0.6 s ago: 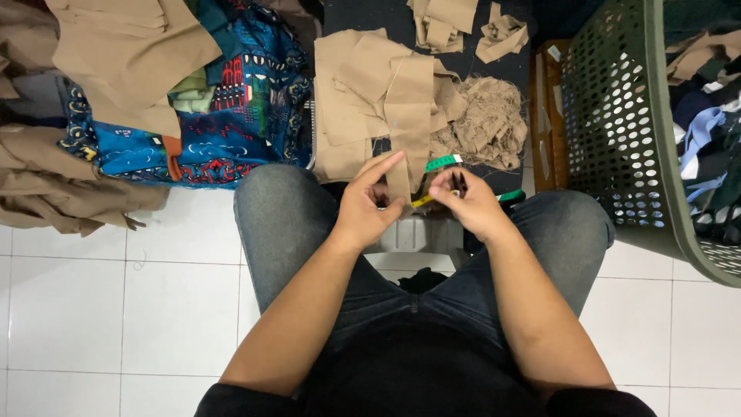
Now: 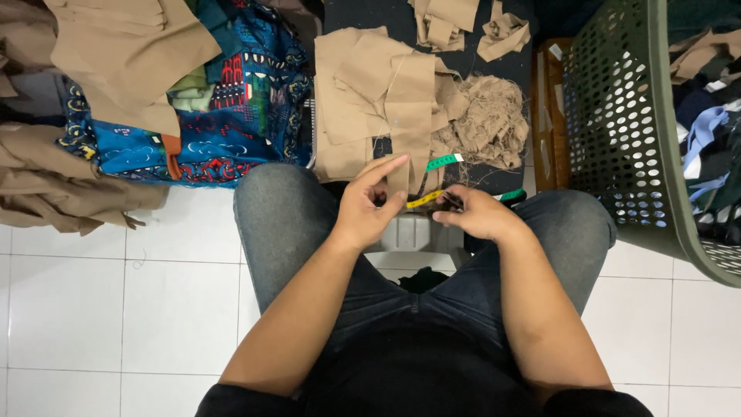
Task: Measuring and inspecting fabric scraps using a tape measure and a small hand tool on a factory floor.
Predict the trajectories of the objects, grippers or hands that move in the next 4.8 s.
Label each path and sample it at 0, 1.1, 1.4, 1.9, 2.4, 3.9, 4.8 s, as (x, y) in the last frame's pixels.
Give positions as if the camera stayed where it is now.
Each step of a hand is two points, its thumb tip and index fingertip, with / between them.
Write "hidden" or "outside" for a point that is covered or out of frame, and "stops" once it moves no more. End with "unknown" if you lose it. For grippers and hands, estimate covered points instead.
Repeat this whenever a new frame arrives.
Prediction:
black thread snips: (452, 200) (430, 187) (431, 187) (431, 187) (430, 187) (430, 191) (448, 190)
right hand: (440, 219)/(445, 206) (420, 190)/(420, 172) (421, 190)/(422, 173) (421, 190)/(422, 173) (420, 191)/(423, 174) (418, 191)/(424, 182) (420, 195)/(427, 179)

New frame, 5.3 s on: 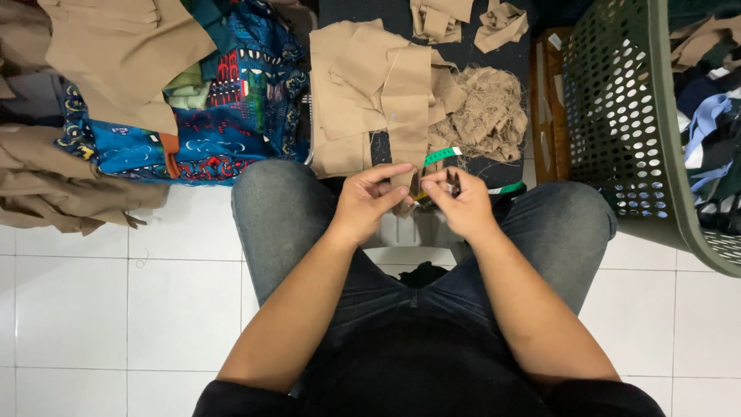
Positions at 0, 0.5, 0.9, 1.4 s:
black thread snips: (453, 183) (530, 141) (497, 151) (430, 206)
left hand: (408, 192)/(408, 165) (395, 186)/(395, 153) (392, 188)/(388, 145) (375, 169)/(353, 129)
right hand: (422, 186)/(424, 181) (500, 134)/(503, 130) (466, 151)/(491, 126) (405, 227)/(411, 218)

